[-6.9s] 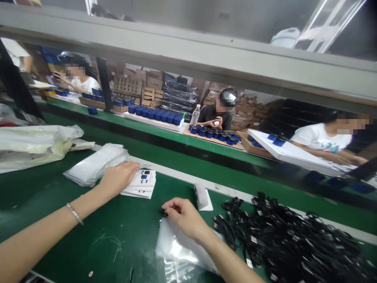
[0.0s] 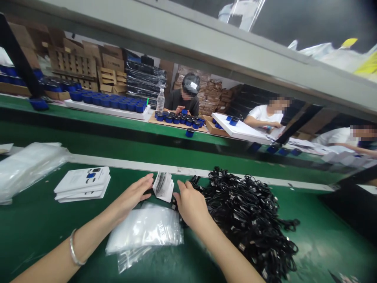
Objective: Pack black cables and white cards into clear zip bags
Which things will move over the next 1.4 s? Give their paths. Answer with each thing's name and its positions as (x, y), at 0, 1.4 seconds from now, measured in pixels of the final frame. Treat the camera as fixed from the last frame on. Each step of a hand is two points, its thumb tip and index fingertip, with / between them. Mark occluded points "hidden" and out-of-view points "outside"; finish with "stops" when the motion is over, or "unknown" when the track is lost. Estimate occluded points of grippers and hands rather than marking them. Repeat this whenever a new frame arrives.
left hand: (152, 177)/(153, 174) (144, 265)/(149, 255)
right hand: (176, 194)/(175, 188) (144, 267)/(150, 277)

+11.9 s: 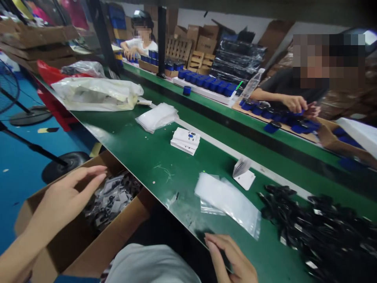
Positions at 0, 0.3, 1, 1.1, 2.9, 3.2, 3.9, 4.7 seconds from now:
clear zip bag: hidden hidden (227, 198) (227, 202) (242, 200) (239, 200) (230, 206) (222, 205)
left hand: (109, 182)/(106, 172) (192, 196)/(187, 196) (224, 209)/(226, 193) (219, 206)/(223, 190) (246, 215)/(238, 216) unknown

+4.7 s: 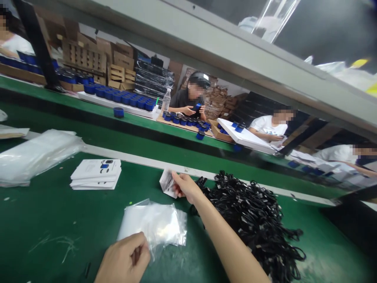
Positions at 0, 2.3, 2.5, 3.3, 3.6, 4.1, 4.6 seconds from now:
clear zip bag: (154, 238) (156, 241) (154, 236) (155, 228) (159, 249) (157, 233) (161, 234)
white printed card: (175, 185) (153, 238) (151, 228) (154, 224) (155, 224) (155, 224) (158, 225)
coiled black cable: hidden (198, 203) (198, 203) (169, 247) (168, 249) (181, 260) (168, 246)
right hand: (169, 176)/(168, 181) (160, 260)/(170, 264) (166, 259)/(163, 255) (176, 255)/(164, 248) (173, 256)/(158, 253) outside/(164, 264) (176, 253)/(173, 266)

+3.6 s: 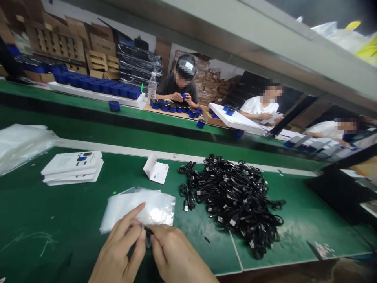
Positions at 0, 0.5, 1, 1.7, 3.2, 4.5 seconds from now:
clear zip bag: (143, 233) (142, 218) (145, 219) (154, 216) (150, 243) (149, 261)
white printed card: (138, 210) (139, 210) (140, 210) (149, 210) (143, 248) (141, 269)
coiled black cable: (148, 231) (157, 241) (149, 229) (153, 227) (153, 245) (151, 263)
left hand: (142, 234)/(145, 233) (139, 245)/(146, 245) (146, 247)/(150, 254) (155, 250)/(163, 258) (149, 221)/(147, 232) (150, 240)/(152, 249)
right hand: (155, 237)/(140, 236) (153, 263)/(142, 245) (159, 234)/(157, 246) (166, 230)/(158, 236) (172, 224)/(172, 235) (164, 239)/(161, 250)

